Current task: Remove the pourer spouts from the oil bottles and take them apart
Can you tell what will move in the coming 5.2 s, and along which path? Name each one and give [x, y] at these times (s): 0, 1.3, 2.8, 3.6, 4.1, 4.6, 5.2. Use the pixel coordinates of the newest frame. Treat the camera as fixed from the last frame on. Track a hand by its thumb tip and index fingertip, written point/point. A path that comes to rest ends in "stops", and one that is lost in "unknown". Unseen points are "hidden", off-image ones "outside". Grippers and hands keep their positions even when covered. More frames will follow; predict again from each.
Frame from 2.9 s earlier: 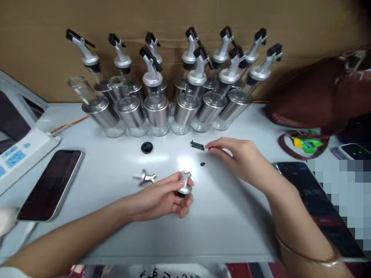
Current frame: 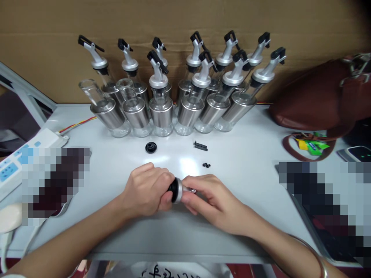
silver pourer spout body: [182, 191] [186, 192] [187, 181] [188, 183] [192, 173] [193, 181] [194, 196]
black ribbed rubber stopper: [173, 190] [175, 192] [168, 177] [169, 173] [174, 183] [171, 184] [171, 191]
left hand: [173, 186]/[174, 189] [175, 201]/[176, 183] [166, 184]/[171, 172] [169, 180]/[174, 169] [170, 191]/[179, 178] [169, 194]/[176, 183] [165, 198]/[175, 188]
right hand: [177, 194]/[193, 209] [191, 189]/[190, 203] [192, 185]/[185, 185] [196, 187]/[187, 187] [199, 177]/[189, 180] [200, 183]/[190, 185] [204, 197]/[190, 198]

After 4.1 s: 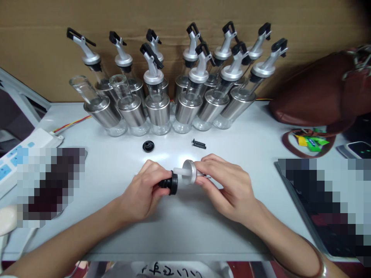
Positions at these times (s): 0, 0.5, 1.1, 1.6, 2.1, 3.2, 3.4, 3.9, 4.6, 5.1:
silver pourer spout body: [189, 172] [190, 181] [192, 197] [191, 187] [186, 184] [181, 180] [182, 181] [176, 172] [173, 178] [169, 183]
black ribbed rubber stopper: [170, 184] [167, 184] [167, 192] [167, 194] [163, 191] [170, 192] [169, 192] [144, 137] [138, 149] [136, 150]
left hand: [167, 191]/[176, 178] [165, 195]/[172, 183] [161, 199]/[172, 189] [162, 199]/[170, 192] [159, 195]/[167, 190] [165, 197]/[173, 189] [165, 198]/[172, 189] [142, 143]/[147, 136] [139, 146]/[139, 140] [181, 202]/[175, 174]
right hand: [196, 177]/[186, 180] [197, 184]/[187, 185] [201, 198]/[188, 199] [198, 192]/[186, 191] [194, 187]/[184, 189] [185, 186]/[180, 186] [187, 185]/[182, 186] [184, 177]/[176, 176] [178, 181]/[173, 180] [177, 184]/[175, 183]

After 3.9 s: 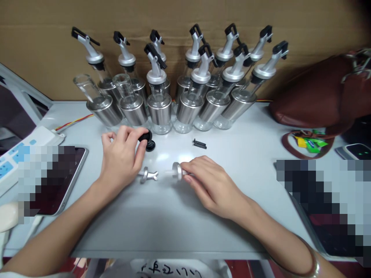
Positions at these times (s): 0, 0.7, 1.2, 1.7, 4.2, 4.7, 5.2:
silver pourer spout body: [177, 171] [173, 177] [170, 182] hidden [156, 174] stops
black ribbed rubber stopper: [146, 136] [139, 148] stops
glass oil bottle with steel sleeve: [239, 103] [239, 103] [239, 103] [239, 103] [265, 197] [196, 194] [199, 197]
silver pourer spout with black stopper: [268, 68] [268, 68] [268, 68] [268, 68] hidden [236, 192] [243, 187]
black plastic spout lever: [281, 47] [281, 47] [281, 47] [281, 47] [338, 101] [233, 175] [241, 168]
left hand: [144, 142]/[149, 135] [140, 145]/[140, 139] [182, 200]/[176, 173] [168, 188]/[165, 187] unknown
right hand: [186, 176]/[177, 175] [179, 180]/[174, 179] [178, 183]/[175, 182] [176, 192]/[170, 191] unknown

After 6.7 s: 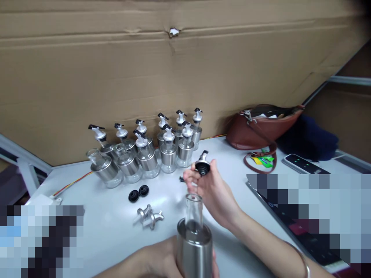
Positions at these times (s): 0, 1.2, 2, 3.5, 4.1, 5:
glass oil bottle with steel sleeve: [194, 247] hidden [197, 148] [194, 150] stops
silver pourer spout with black stopper: [202, 164] hidden [206, 132] [178, 231] [179, 234] [179, 237]
black plastic spout lever: [205, 154] hidden [206, 124] [174, 217] [175, 218] [174, 222]
left hand: outside/[213, 258] [198, 242]/[210, 236] [194, 238]/[208, 231] [195, 248]/[184, 246] [195, 250]/[186, 249] [195, 254]/[181, 249]

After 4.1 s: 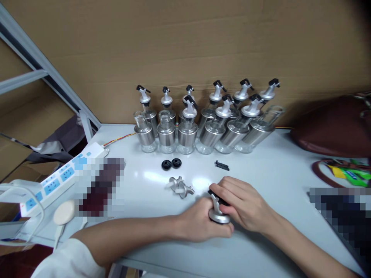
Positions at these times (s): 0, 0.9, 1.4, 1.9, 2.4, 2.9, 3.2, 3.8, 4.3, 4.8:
silver pourer spout with black stopper: [218, 213] [218, 216] [215, 209] [227, 234] [227, 225] [227, 227] [227, 227] [225, 221] [219, 219] [220, 213]
black plastic spout lever: [219, 198] [220, 202] [223, 203] [236, 209] [230, 170] [226, 174] [225, 173] [223, 168] [228, 168] [228, 168]
tiny black spout cap: hidden hidden hidden [231, 220] [228, 209] [228, 212] [229, 212] [225, 205] hidden hidden
left hand: [233, 234]/[221, 228] [233, 237]/[217, 227] [248, 238]/[221, 223] [244, 251]/[226, 238] [250, 252]/[232, 231] [247, 251]/[231, 231] [248, 251]/[232, 232] [243, 243]/[231, 228] [226, 240]/[223, 229] [248, 242]/[230, 224]
right hand: [223, 209]/[207, 193] [218, 212]/[213, 197] [221, 220]/[215, 196] [242, 217]/[232, 214] [233, 161]/[238, 174] [234, 169]/[234, 174] [233, 173]/[231, 177] [231, 173]/[226, 174] [222, 196]/[216, 204] [219, 186]/[224, 201]

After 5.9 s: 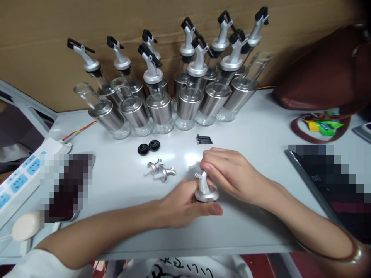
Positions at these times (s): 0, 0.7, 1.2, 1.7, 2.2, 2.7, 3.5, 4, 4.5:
silver pourer spout with black stopper: [205, 190] [202, 181] [201, 175] [198, 175] [208, 180] [209, 180] [207, 181] [202, 173] [206, 170]
tiny black spout cap: hidden hidden hidden hidden [219, 141] [217, 159] hidden hidden hidden
left hand: [232, 211]/[199, 204] [212, 189]/[204, 189] [214, 182]/[204, 178] [191, 159]/[203, 190] [209, 176]/[207, 193] [209, 176]/[207, 192] [201, 178]/[203, 189] [198, 172]/[201, 185] [200, 149]/[195, 183]
right hand: [202, 163]/[214, 181] [207, 162]/[216, 178] [207, 157]/[220, 175] [210, 157]/[213, 171] [222, 139]/[212, 141] [222, 158]/[216, 161] [198, 179]/[211, 188] [203, 171]/[207, 179] [213, 176]/[208, 175]

